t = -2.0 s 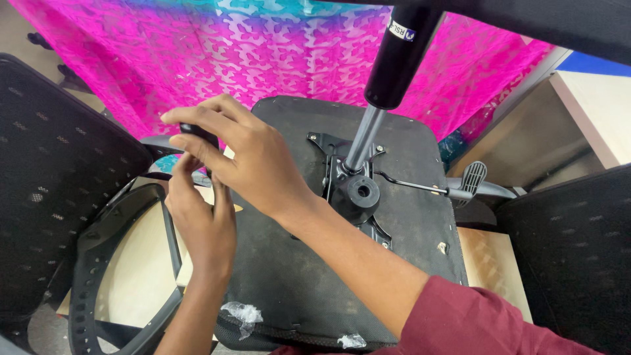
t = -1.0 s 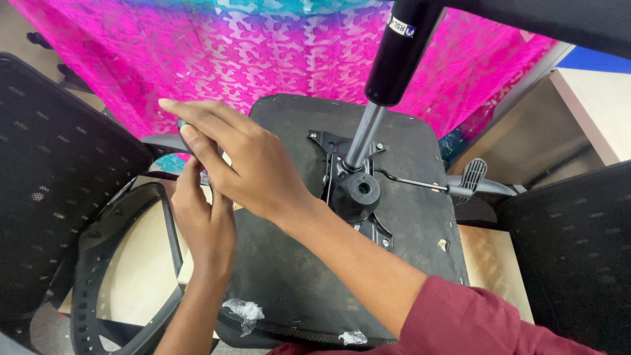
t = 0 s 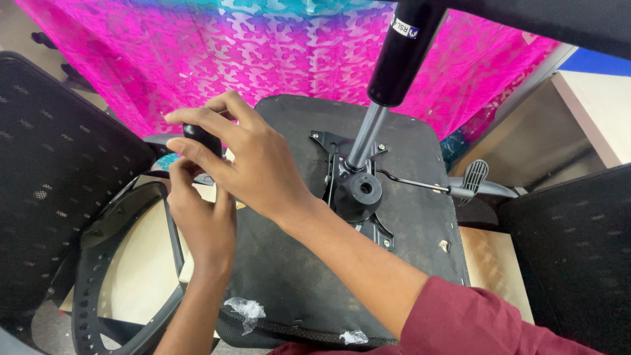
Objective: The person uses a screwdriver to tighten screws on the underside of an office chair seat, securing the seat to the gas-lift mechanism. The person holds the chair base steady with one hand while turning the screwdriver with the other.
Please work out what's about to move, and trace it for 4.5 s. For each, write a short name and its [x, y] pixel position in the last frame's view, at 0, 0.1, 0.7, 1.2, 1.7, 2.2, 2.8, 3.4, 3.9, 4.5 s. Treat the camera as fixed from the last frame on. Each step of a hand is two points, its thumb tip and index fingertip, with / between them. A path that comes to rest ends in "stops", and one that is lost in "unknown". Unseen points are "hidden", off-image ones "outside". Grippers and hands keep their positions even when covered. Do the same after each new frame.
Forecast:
left hand: [228, 168]/[205, 155] [220, 170]/[211, 157] [225, 169]/[206, 157] [223, 170]/[210, 151] [228, 173]/[193, 148] [230, 170]/[202, 157] [224, 173]/[200, 152] [227, 174]/[207, 158] [213, 172]/[194, 153] [221, 175]/[202, 160]

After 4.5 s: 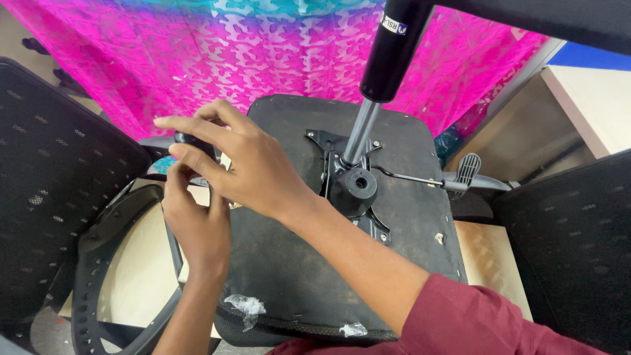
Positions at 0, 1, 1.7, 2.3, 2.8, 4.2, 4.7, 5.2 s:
left hand: [218, 173]/[198, 159] [226, 175]/[195, 163] [223, 178]/[200, 166] [222, 178]/[209, 167] [226, 174]/[206, 158] [222, 177]/[207, 162] [218, 172]/[206, 159] [219, 174]/[197, 156]
right hand: [178, 152]/[159, 121] [186, 161]/[169, 130] [185, 163]/[168, 133] [193, 152]/[171, 114] [195, 156]/[172, 126] [192, 151]/[171, 121] [193, 143]/[169, 112] [185, 149]/[164, 125]

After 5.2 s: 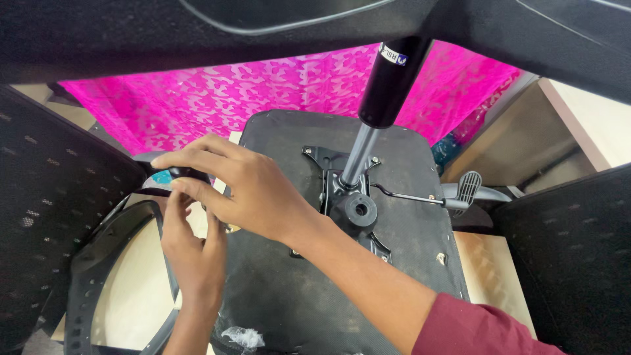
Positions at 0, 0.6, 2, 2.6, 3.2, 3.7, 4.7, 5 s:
black-handled screwdriver: [193, 179] [197, 180] [202, 185] [218, 179] [295, 170] [304, 169] [304, 167] [304, 164]
silver screw: hidden hidden hidden hidden [350, 269] [350, 269] [349, 274] [298, 232]
left hand: [214, 204]/[192, 186] [228, 210]/[202, 192] [245, 231]/[231, 230] [242, 230]/[227, 217] [237, 227]/[219, 210] [245, 227]/[220, 208] [343, 284]/[346, 271] [326, 267]/[322, 260]
right hand: [178, 188]/[156, 164] [170, 187]/[159, 160] [167, 190]/[171, 161] [182, 183]/[196, 153] [294, 155]/[313, 142] [303, 156]/[321, 145] [307, 155]/[325, 139] [310, 152]/[328, 137]

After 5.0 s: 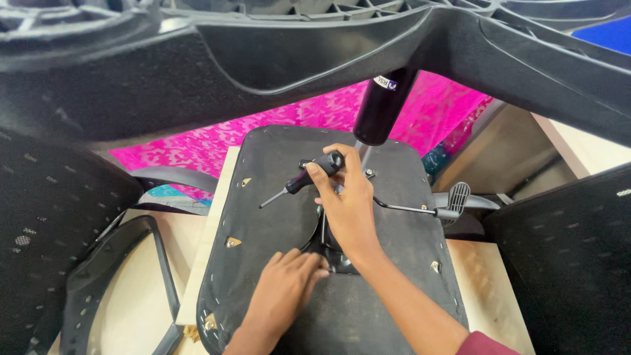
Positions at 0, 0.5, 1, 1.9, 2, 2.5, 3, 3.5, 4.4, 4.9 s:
black-handled screwdriver: [303, 178] [308, 174] [306, 172] [305, 174] [305, 174] [304, 174] [303, 174] [303, 175] [265, 135] [261, 132]
silver screw: [298, 242] [228, 188] [231, 176] [230, 178] [233, 179] stops
left hand: [325, 274]/[321, 268] [245, 178]/[237, 176] [244, 172]/[237, 171] [244, 169]/[240, 167] stops
right hand: [309, 167]/[324, 153] [317, 163]/[332, 150] [311, 161]/[327, 149] [308, 162]/[325, 150] [308, 163]/[325, 150] [308, 163]/[324, 152] [307, 163]/[323, 150] [307, 164]/[323, 152] [263, 119]/[278, 101] [252, 112]/[269, 93]

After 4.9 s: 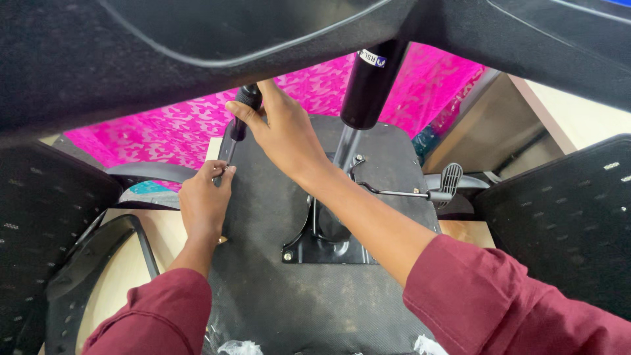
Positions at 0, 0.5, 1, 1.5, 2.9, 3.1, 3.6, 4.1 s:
black-handled screwdriver: [240, 126] [233, 130] [222, 124] [198, 101] [217, 121] [226, 126] [221, 131] [223, 130]
silver screw: [218, 179] [217, 180] [220, 179] [223, 176] [239, 172] [247, 174] stops
left hand: [231, 168]/[221, 164] [234, 168]/[224, 165] [236, 119]/[199, 80] [207, 97]/[192, 67] [201, 80]/[203, 78] [217, 87]/[213, 74] [202, 90]/[198, 83] [204, 83]/[203, 85]
right hand: [228, 105]/[246, 83] [222, 111]/[237, 85] [207, 114]/[216, 85] [297, 162]/[299, 157] [349, 194]/[332, 203] stops

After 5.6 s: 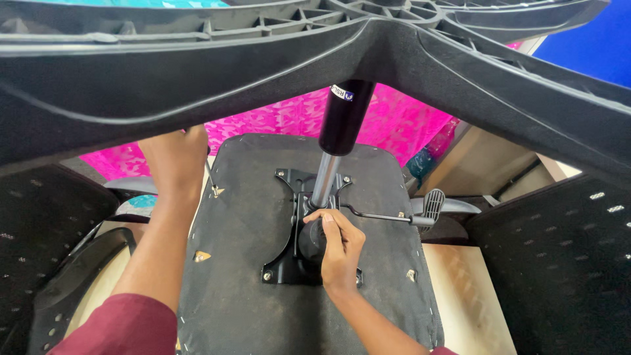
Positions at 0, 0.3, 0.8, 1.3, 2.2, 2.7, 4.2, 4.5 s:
black-handled screwdriver: [208, 163] [210, 164] [210, 167] [212, 173] [210, 169] [209, 171] [212, 175] hidden
left hand: [193, 114]/[185, 102] [193, 106]/[190, 101] [193, 108]/[197, 108] [206, 111]/[197, 107] [196, 113]/[198, 111] [196, 118]/[197, 124] [199, 116]/[200, 115] [202, 125]/[205, 129]

